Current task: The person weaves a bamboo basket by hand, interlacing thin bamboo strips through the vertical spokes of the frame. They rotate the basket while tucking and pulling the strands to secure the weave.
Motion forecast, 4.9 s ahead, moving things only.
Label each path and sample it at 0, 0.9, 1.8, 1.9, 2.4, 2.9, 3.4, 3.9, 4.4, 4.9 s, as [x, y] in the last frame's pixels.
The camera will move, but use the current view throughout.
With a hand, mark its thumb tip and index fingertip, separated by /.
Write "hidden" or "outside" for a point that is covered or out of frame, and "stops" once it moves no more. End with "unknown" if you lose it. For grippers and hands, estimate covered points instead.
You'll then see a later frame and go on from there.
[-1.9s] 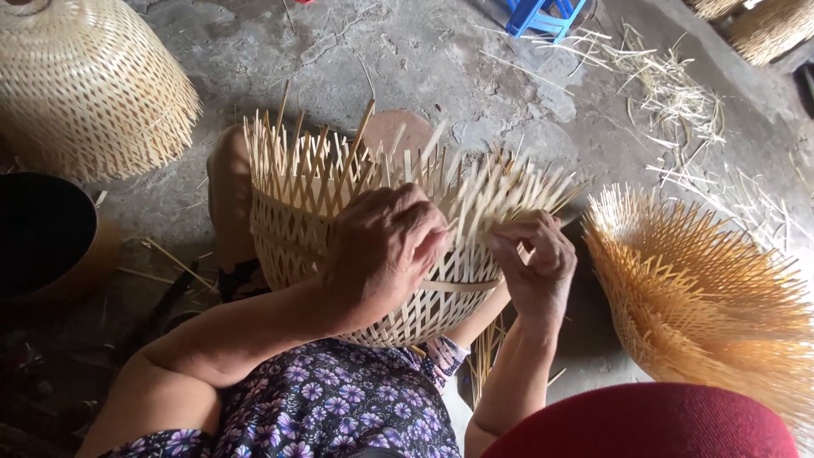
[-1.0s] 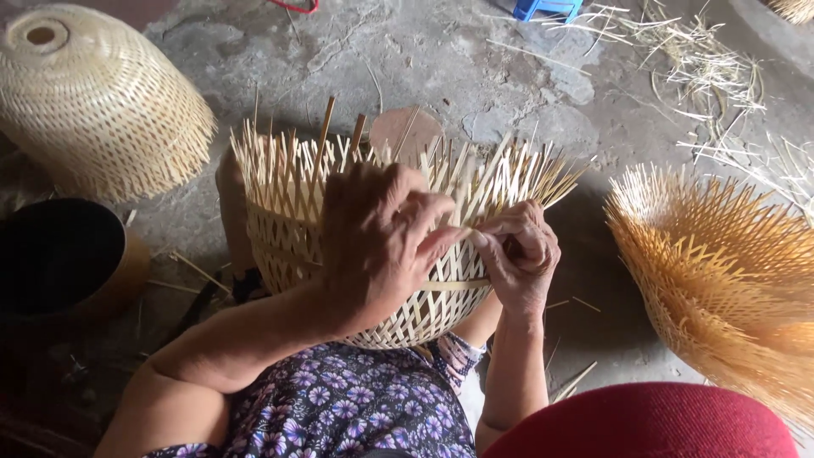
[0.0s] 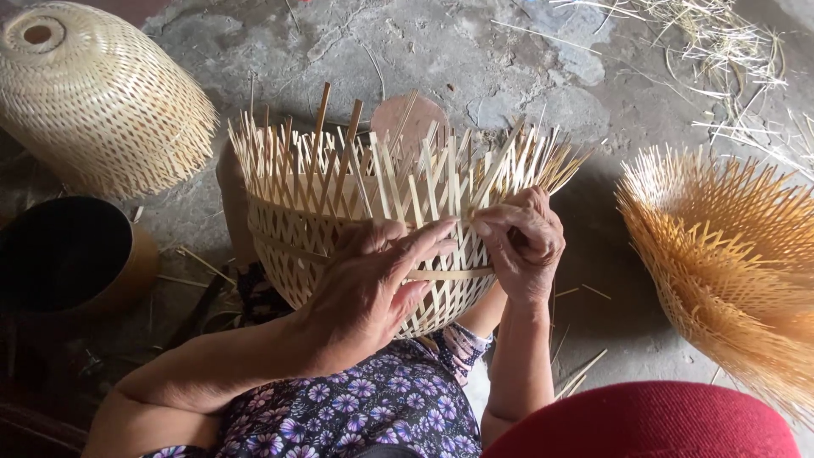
long thin bamboo strip: hidden hidden [552, 225] [547, 221] [570, 225] hidden hidden hidden hidden hidden
left hand: [433, 289]/[441, 217] [435, 293]/[477, 274] [444, 288]/[450, 223] [447, 289]/[456, 223] [451, 304]/[461, 236] [376, 238]/[369, 192] [406, 200]/[386, 184] [413, 203]/[406, 208] [435, 200]/[420, 200] [434, 194]/[434, 204]
right hand: [468, 222]/[482, 218] [462, 241]/[470, 227] [449, 234]/[470, 217] [459, 233]/[474, 223] [489, 240]/[501, 236] [500, 240]/[510, 245] [511, 234]/[518, 239] [515, 235]/[525, 241] [511, 233]/[522, 234] [503, 232]/[513, 236]

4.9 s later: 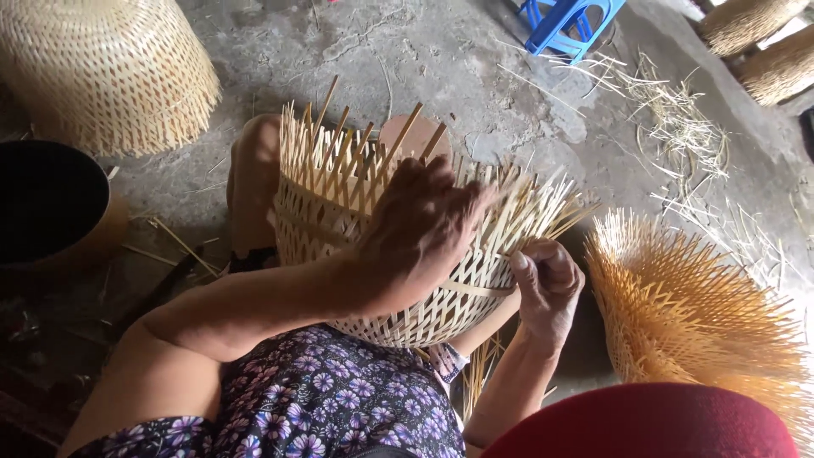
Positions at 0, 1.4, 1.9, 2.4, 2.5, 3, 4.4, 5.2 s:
unfinished woven bamboo basket: [413, 235] [389, 251] [382, 256] [404, 250] [404, 248] [398, 234] [408, 245] [399, 240]
long thin bamboo strip: hidden hidden hidden hidden hidden [543, 257] [566, 320] [579, 282]
left hand: [470, 208]/[472, 217] [491, 241]/[501, 190] [500, 223]/[539, 193] [422, 272]/[432, 210] [359, 228]/[328, 165] [247, 176]/[252, 139] [431, 260]/[428, 242] [429, 253]/[432, 242]
right hand: [513, 256]/[521, 261] [507, 275]/[506, 267] unknown

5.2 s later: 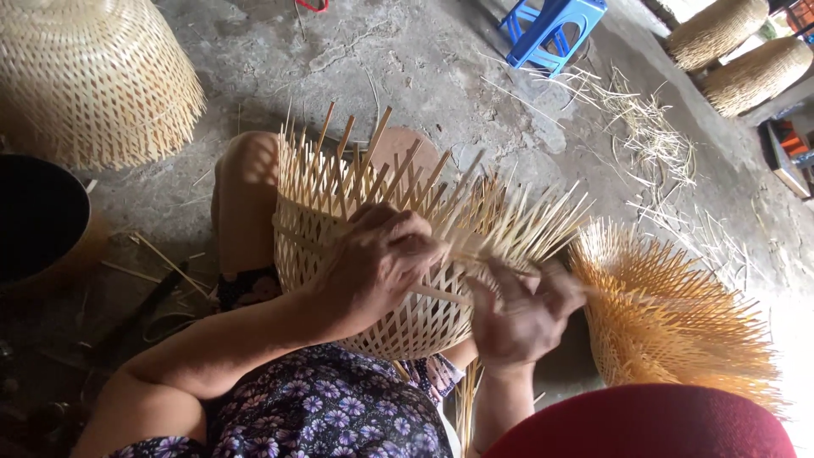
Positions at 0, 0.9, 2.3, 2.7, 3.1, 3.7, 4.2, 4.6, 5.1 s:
long thin bamboo strip: [579, 289] hidden [583, 288] [602, 319] [603, 323] [594, 304] [607, 308] [599, 313] [592, 319]
left hand: [433, 260]/[437, 250] [447, 251]/[434, 242] [460, 269]/[471, 248] [457, 273]/[462, 252] [456, 273]/[461, 251] [459, 271]/[469, 248] [450, 266]/[469, 245] [450, 270]/[467, 248] [454, 275]/[461, 255]
right hand: [473, 269]/[491, 262] [491, 263]/[507, 271] [526, 291]/[533, 291] [506, 263]/[518, 254] [525, 250]/[536, 244] [504, 287]/[524, 277] [484, 241]/[497, 227] [501, 245]/[524, 237] [478, 256]/[491, 245]

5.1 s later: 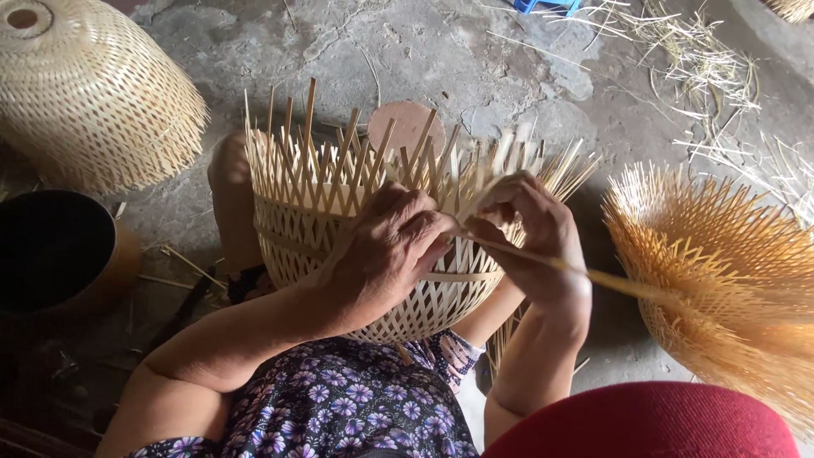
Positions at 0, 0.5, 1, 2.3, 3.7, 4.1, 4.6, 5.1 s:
unfinished woven bamboo basket: [397, 234] [398, 237] [397, 236] [394, 234] [382, 245] [398, 235] [395, 227] [394, 225]
long thin bamboo strip: [598, 277] [575, 310] [573, 309] [603, 223] [501, 248] [509, 232] stops
left hand: [444, 250]/[445, 229] [447, 250]/[446, 223] [448, 250]/[447, 224] [459, 222]/[442, 213] [242, 167]/[225, 136] [256, 186]/[233, 155] [408, 331]/[404, 255] [403, 337]/[406, 254]
right hand: [465, 226]/[477, 213] [459, 227]/[465, 203] [458, 230]/[474, 222] [483, 228]/[499, 224] [462, 252]/[476, 255] [464, 241]/[477, 245] [459, 235]/[473, 236] [458, 237]/[472, 237]

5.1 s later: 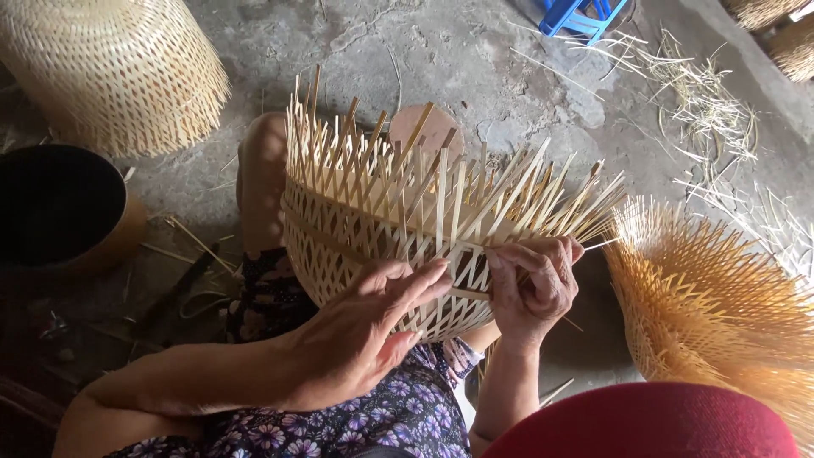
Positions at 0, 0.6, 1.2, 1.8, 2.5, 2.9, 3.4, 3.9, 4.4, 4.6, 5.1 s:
long thin bamboo strip: [541, 251] [544, 246] [545, 243] [603, 281] [608, 304] [595, 315] [580, 322] [589, 303] [577, 251] [599, 252] [616, 269]
left hand: [416, 342]/[435, 260] [410, 342]/[435, 262] [412, 337]/[435, 261] [442, 256]/[465, 229] [444, 254]/[454, 237] [453, 255]/[459, 238] [457, 256]/[453, 238] [461, 258]/[451, 239] [470, 247]/[467, 225] [471, 236]/[460, 227] [479, 229]/[467, 220]
right hand: [483, 250]/[498, 252] [483, 244]/[501, 246] [483, 240]/[498, 241] [501, 259]/[508, 259] [496, 222]/[510, 212] [506, 215]/[547, 200] [484, 245]/[496, 230] [484, 242]/[502, 239] [507, 237]/[528, 234] [500, 245]/[514, 243] [504, 253]/[508, 250]

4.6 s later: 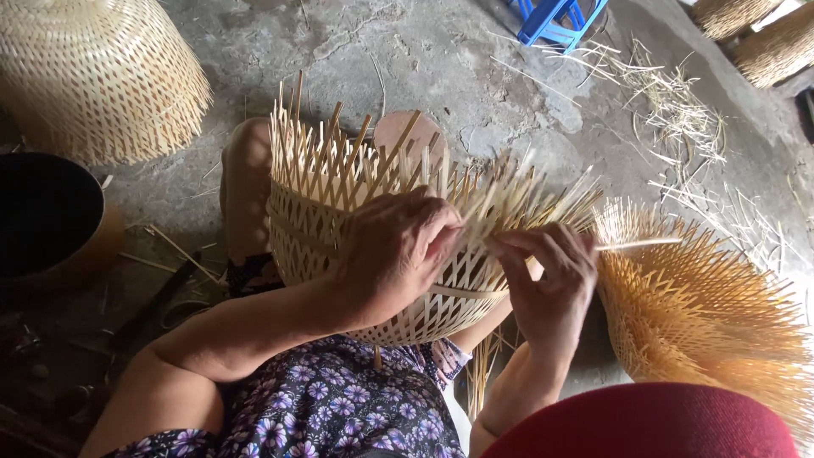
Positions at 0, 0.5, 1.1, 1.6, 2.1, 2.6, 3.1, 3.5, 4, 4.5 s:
long thin bamboo strip: [585, 249] [601, 266] [527, 255] [520, 253] [517, 250] [517, 249] [519, 255] [515, 258] [522, 253] [597, 287]
left hand: [463, 236]/[452, 227] [470, 230]/[458, 221] [441, 265]/[439, 231] [441, 234]/[422, 223] [414, 331]/[424, 248] [412, 322]/[425, 244] [439, 296]/[437, 230] [439, 293]/[452, 252] [436, 277]/[467, 242] [445, 272]/[471, 237]
right hand: [491, 245]/[504, 243] [494, 253]/[497, 250] [485, 252]/[499, 254] [486, 249]/[499, 251] [485, 248]/[496, 252] [482, 247]/[495, 248] [491, 255]/[500, 256] [479, 256]/[492, 255] [473, 251]/[490, 250] [520, 271]/[533, 266]

